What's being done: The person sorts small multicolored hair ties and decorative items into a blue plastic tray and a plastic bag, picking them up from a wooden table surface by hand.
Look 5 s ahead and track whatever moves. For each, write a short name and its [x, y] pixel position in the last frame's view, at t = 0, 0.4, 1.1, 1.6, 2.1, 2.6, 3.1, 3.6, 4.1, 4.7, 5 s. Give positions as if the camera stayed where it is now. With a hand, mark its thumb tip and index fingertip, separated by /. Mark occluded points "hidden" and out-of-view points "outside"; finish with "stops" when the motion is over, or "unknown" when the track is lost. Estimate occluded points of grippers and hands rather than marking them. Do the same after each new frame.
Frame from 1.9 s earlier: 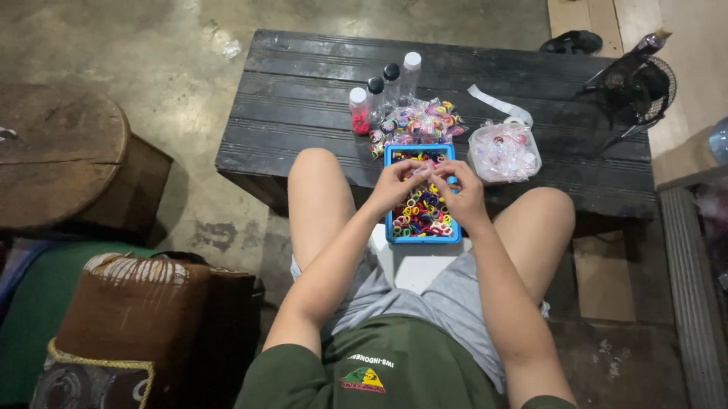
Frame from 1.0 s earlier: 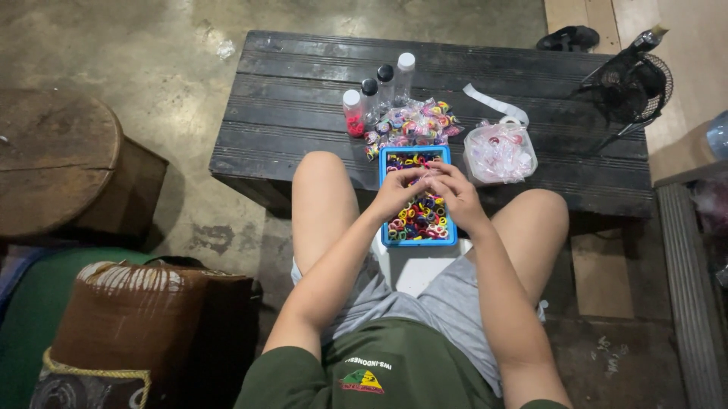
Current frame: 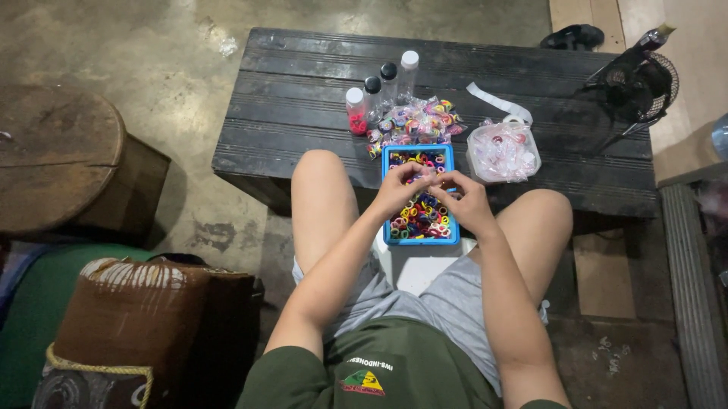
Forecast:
left hand: [432, 178]/[431, 174] [434, 174]/[435, 169] [432, 176]/[433, 169] [436, 174]/[435, 168] [434, 176]/[431, 171] [432, 172]/[428, 168] [423, 172]/[423, 168] [423, 170]/[423, 168] [418, 169]/[421, 168] [426, 175]/[426, 172] [426, 175]/[424, 172]
right hand: [429, 188]/[433, 180] [429, 189]/[431, 174] [433, 184]/[432, 177] [436, 179]/[437, 177] [435, 179]/[448, 169] [428, 179]/[434, 171] stops

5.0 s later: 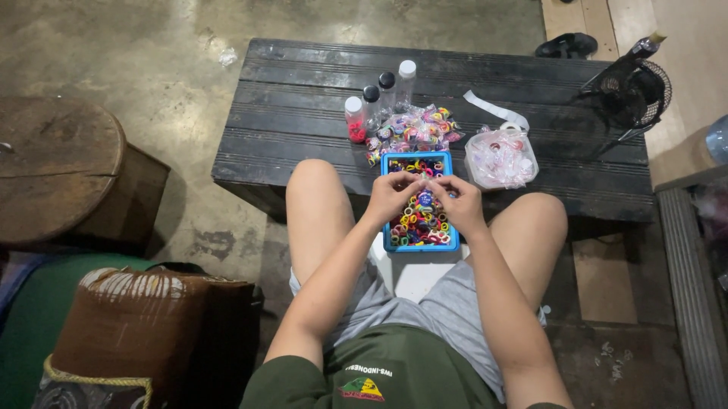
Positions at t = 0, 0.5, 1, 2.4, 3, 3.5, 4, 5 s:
small clear bag filled with hair ties: [424, 193] [421, 194] [428, 197] [456, 151] [438, 129] [442, 120] hidden hidden
left hand: [426, 182]/[424, 179] [421, 181]/[423, 181] [428, 183]/[425, 181] [380, 159]/[381, 151] [374, 159]/[374, 148] [374, 157]/[374, 147] [485, 176]/[488, 148] [494, 133]/[491, 129]
right hand: [429, 182]/[431, 181] [427, 185]/[427, 184] [434, 186]/[434, 185] [462, 161]/[467, 155] [437, 132]/[442, 128] [447, 135]/[450, 126] [496, 172]/[501, 148] [503, 165]/[513, 153]

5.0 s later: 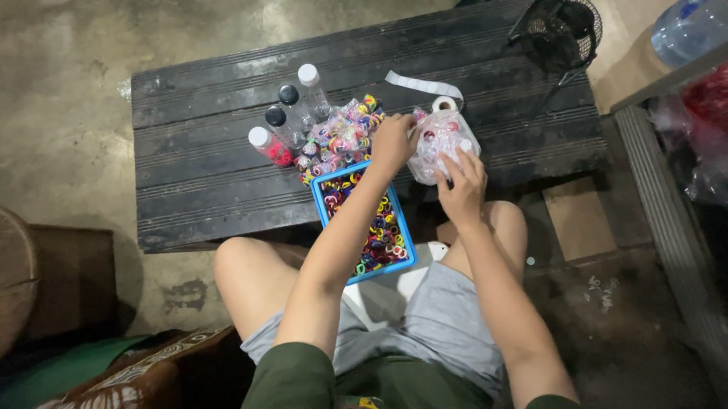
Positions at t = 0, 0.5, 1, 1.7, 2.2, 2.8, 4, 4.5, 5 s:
small clear plastic bag with round label: [427, 133] [427, 135] [418, 139] [404, 162] [399, 172] [369, 201] [346, 191] [357, 183] [360, 181]
left hand: [420, 131]/[415, 126] [422, 132]/[416, 130] [416, 133]/[409, 138] [396, 158]/[393, 161] [395, 167]/[390, 171] [362, 195]/[356, 198] [343, 192]/[343, 190] [356, 183]/[352, 186] [356, 183]/[353, 183]
right hand: [435, 170]/[442, 155] [433, 170]/[439, 161] [435, 169]/[443, 164] [422, 177]/[425, 169] [425, 171]/[437, 162] [394, 193]/[405, 189] [348, 189]/[356, 196] [356, 177]/[361, 189] [361, 175]/[363, 190]

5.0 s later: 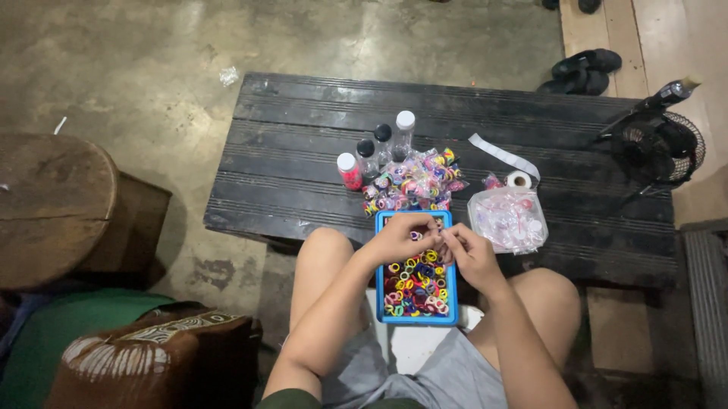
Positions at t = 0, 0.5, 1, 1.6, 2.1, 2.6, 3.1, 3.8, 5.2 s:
left hand: [438, 239]/[435, 238] [437, 242]/[429, 241] [444, 238]/[437, 230] [434, 228]/[429, 207] [451, 246]/[451, 217] [438, 252]/[445, 222] [440, 256]/[446, 226] [448, 256]/[452, 224] [448, 255]/[452, 228]
right hand: [443, 233]/[439, 245] [443, 237]/[439, 229] [452, 234]/[450, 230] [450, 235]/[455, 224] [450, 235]/[451, 219] [443, 234]/[444, 225] [446, 234]/[448, 230] [452, 233]/[454, 228] [455, 238]/[456, 229]

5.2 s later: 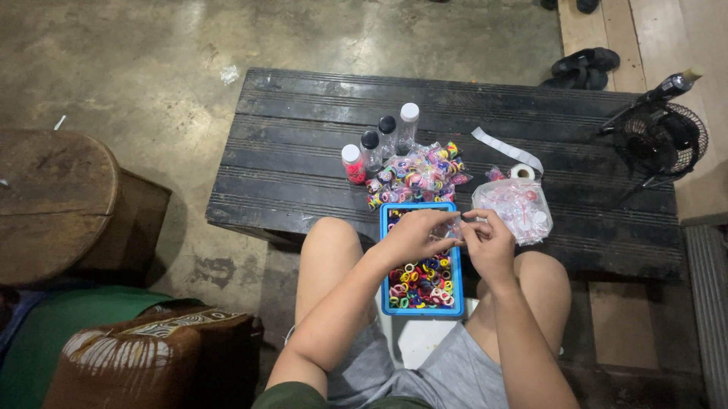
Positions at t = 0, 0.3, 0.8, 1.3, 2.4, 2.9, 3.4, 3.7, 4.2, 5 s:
small clear plastic bag with round label: [448, 231] [448, 230] [449, 230] [446, 226] [428, 224] [427, 217] [430, 222] [429, 222] [429, 224] [423, 219]
small purple hair tie: hidden hidden hidden hidden hidden [459, 208] [446, 214] [437, 220] [430, 225] hidden
left hand: [457, 243]/[460, 215] [456, 241]/[460, 215] [456, 239]/[460, 216] [453, 228]/[457, 211] [446, 225]/[449, 208] [440, 221]/[437, 198] [436, 229]/[438, 209] [433, 228]/[437, 208] [437, 232]/[439, 210] [441, 225]/[438, 205]
right hand: [463, 226]/[464, 217] [461, 226]/[464, 218] [462, 225]/[462, 220] [466, 221]/[463, 219] [423, 262]/[429, 259] [463, 205]/[461, 203] [444, 216]/[448, 211] [440, 220]/[441, 212] [440, 219]/[440, 219] [428, 254]/[425, 243]

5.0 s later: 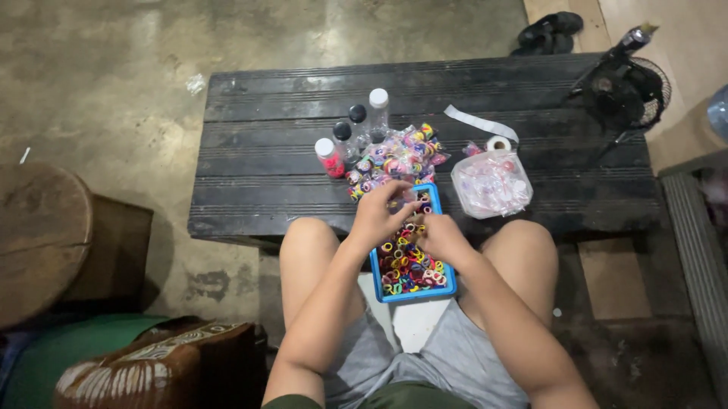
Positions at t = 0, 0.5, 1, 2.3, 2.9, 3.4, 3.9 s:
small clear plastic bag with round label: [402, 202] [407, 208] [409, 208] [411, 209] [413, 213] [414, 213] [410, 208]
left hand: [420, 206]/[414, 186] [422, 213]/[420, 192] [423, 213]/[420, 193] [423, 212]/[425, 190] [430, 215]/[430, 199] [427, 217]/[428, 196] [427, 210]/[425, 192]
right hand: [414, 237]/[410, 226] [407, 244]/[409, 234] [419, 236]/[420, 230] [428, 197]/[441, 187] [429, 196]/[449, 191] [420, 203]/[425, 191] [476, 203]/[487, 162]

